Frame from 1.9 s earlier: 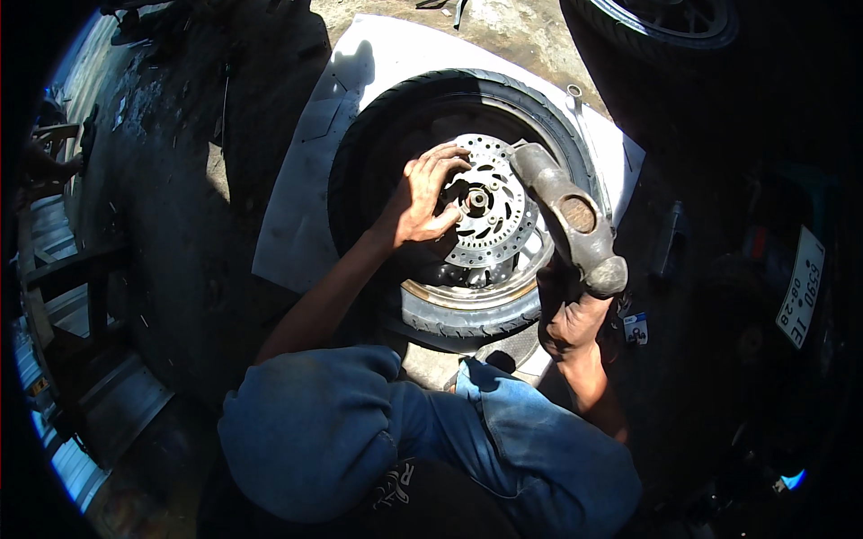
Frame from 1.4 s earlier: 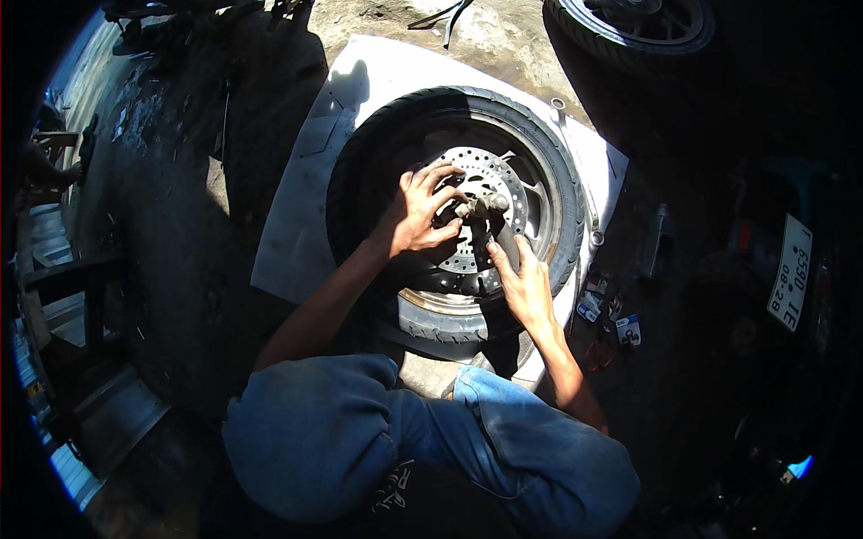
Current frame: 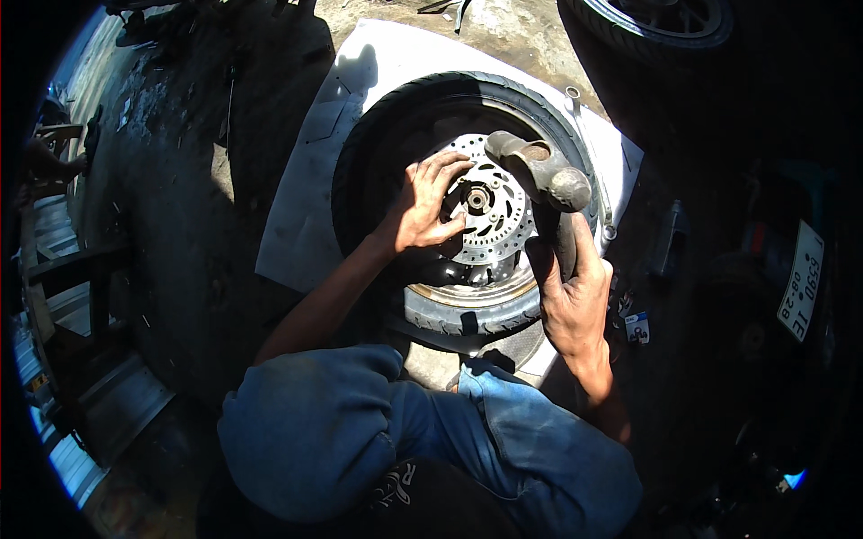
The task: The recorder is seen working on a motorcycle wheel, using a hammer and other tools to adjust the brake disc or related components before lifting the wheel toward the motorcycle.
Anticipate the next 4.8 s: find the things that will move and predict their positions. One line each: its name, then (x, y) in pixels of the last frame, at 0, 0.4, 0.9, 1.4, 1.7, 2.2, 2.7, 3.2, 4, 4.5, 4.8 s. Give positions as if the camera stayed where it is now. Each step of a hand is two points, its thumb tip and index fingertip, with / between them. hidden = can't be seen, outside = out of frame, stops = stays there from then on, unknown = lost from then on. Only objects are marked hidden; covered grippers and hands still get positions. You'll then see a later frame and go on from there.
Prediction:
ball-peen hammer: (550, 186) (499, 204) (562, 211) (576, 195) (500, 196) (561, 207) (589, 163) (505, 220) (558, 270) (558, 275) (542, 236)
left hand: (461, 217)/(467, 165) (467, 222)/(478, 187) (479, 207)/(481, 185) (457, 205)/(461, 158) (461, 218)/(474, 174) (474, 211)/(476, 190) (445, 201)/(453, 158) (457, 208)/(475, 179) (466, 212)/(464, 180) (469, 206)/(473, 180) (475, 208)/(474, 181)
right hand: (526, 243)/(546, 212) (494, 238)/(515, 229) (553, 240)/(538, 251) (542, 256)/(561, 211) (492, 221)/(511, 212) (553, 235)/(538, 251) (573, 232)/(567, 200) (506, 252)/(511, 246) (557, 293)/(534, 313) (556, 297)/(536, 316) (541, 265)/(527, 282)

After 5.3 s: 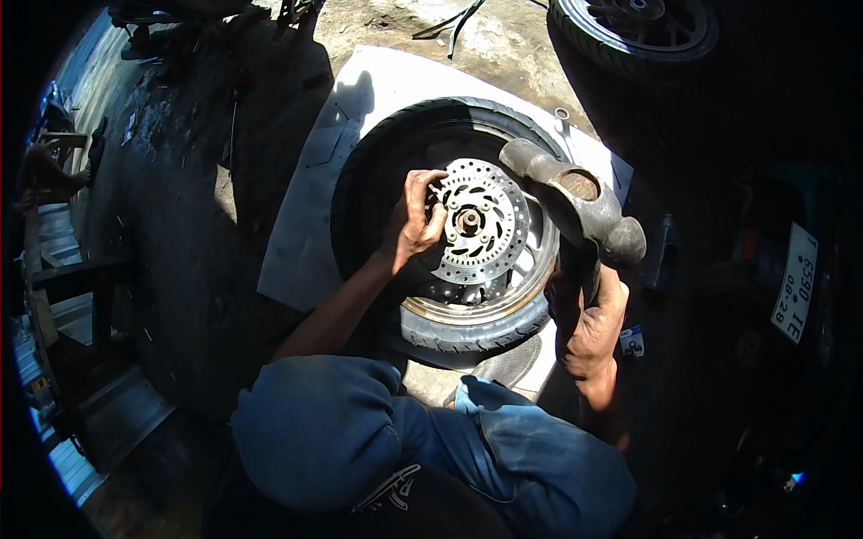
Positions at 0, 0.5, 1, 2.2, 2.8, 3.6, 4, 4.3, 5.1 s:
ball-peen hammer: (576, 205) (499, 217) (508, 230) (572, 271) (571, 291) (563, 290) (559, 281) (524, 223) (530, 259)
small metal socket: (469, 218) (472, 219) (471, 220) hidden (442, 206) (474, 218) stops
left hand: (437, 205)/(443, 174) (463, 230)/(473, 204) (466, 232)/(467, 207) (518, 220)/(544, 192) (440, 201)/(437, 191) (475, 220)/(471, 208) (480, 217)/(475, 207) (442, 190)/(446, 181) (461, 218)/(476, 199)
right hand: (545, 272)/(562, 225) (500, 249)/(519, 243) (504, 262)/(514, 258) (563, 296)/(545, 312) (566, 313)/(544, 327) (561, 311)/(537, 326) (553, 304)/(534, 320) (520, 263)/(542, 251) (524, 287)/(516, 288)

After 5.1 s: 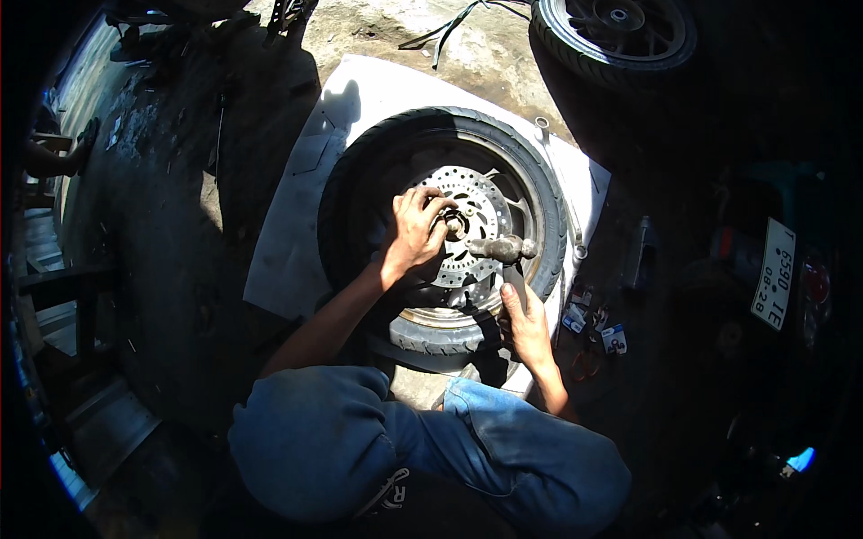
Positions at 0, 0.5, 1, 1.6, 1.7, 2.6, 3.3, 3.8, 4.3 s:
ball-peen hammer: (508, 260) (529, 289) (523, 283) (523, 281) (523, 277) (458, 225) (547, 256) (543, 259) (537, 257)
left hand: (440, 224)/(453, 204) (446, 232)/(444, 209) (444, 235)/(448, 214) (449, 236)/(452, 201) (449, 233)/(451, 198) (416, 219)/(421, 195) (447, 229)/(442, 206) (453, 241)/(456, 219) (446, 238)/(449, 210)
right hand: (504, 287)/(495, 289) (525, 310)/(514, 329) (520, 305)/(510, 324) (520, 302)/(509, 320) (520, 299)/(510, 319) (456, 266)/(476, 250) (541, 275)/(527, 295) (539, 278)/(523, 297) (533, 277)/(519, 295)

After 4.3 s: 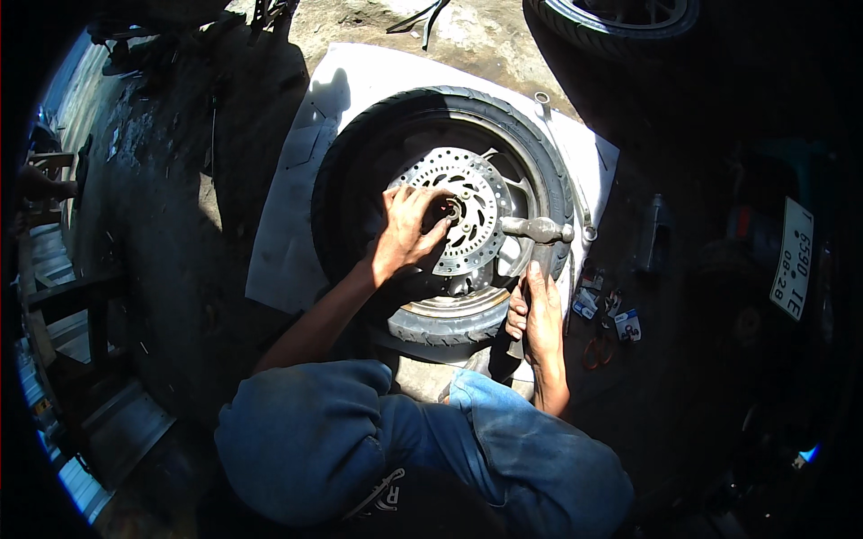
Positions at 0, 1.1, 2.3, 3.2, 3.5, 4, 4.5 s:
ball-peen hammer: (542, 241) (513, 220) (547, 265) (519, 232) (508, 198) (473, 208) (574, 314)
left hand: (446, 224)/(447, 194) (447, 225)/(453, 200) (451, 221)/(455, 201) (455, 218)/(454, 197) (428, 194)/(425, 170) (438, 213)/(444, 185) (446, 218)/(442, 197)
right hand: (537, 263)/(524, 283) (506, 249)/(501, 256) (543, 284)/(527, 303) (510, 260)/(505, 275) (507, 241)/(528, 236) (474, 236)/(496, 225) (569, 334)/(549, 344)

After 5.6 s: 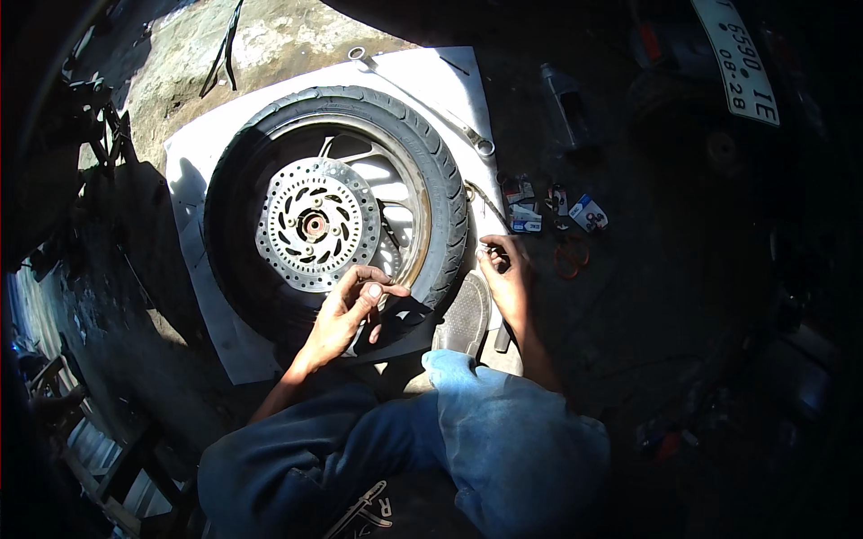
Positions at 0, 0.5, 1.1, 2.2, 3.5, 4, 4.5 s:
small metal socket: (483, 249) hidden hidden hidden (461, 238) stops
small seal ring: hidden hidden hidden (475, 214) hidden (299, 232) (300, 231)
left hand: (377, 286)/(384, 284) (247, 272)/(237, 261) (268, 224)/(246, 207) (214, 301)/(222, 294) (293, 241)/(282, 223) (303, 251)/(296, 230) (316, 252)/(310, 233)
right hand: (478, 258)/(483, 243) (474, 200)/(467, 177) (366, 191)/(359, 175) (496, 191)/(475, 218) (323, 220)/(318, 193) (316, 238)/(306, 214) (333, 231)/(328, 214)

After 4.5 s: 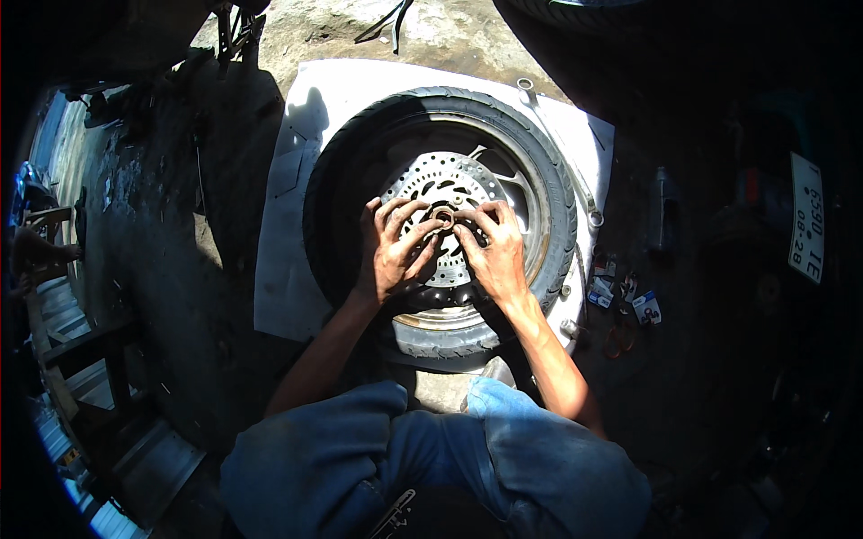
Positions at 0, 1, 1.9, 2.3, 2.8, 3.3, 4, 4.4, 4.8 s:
ball-peen hammer: (568, 334) (569, 334) (468, 221) (460, 215) (451, 212) (450, 215) (451, 224) (446, 224) (443, 209)
left hand: (433, 242)/(439, 222) (440, 258)/(444, 226) (453, 269)/(444, 228) (454, 270)/(443, 230) (449, 270)/(441, 230) (400, 235)/(380, 202) stops
right hand: (462, 232)/(465, 214) (559, 353)/(587, 342) (476, 259)/(484, 214) (473, 254)/(478, 208) (469, 253)/(469, 204) (466, 256)/(469, 209) (468, 263)/(466, 214) (472, 262)/(468, 212) (464, 251)/(460, 199)

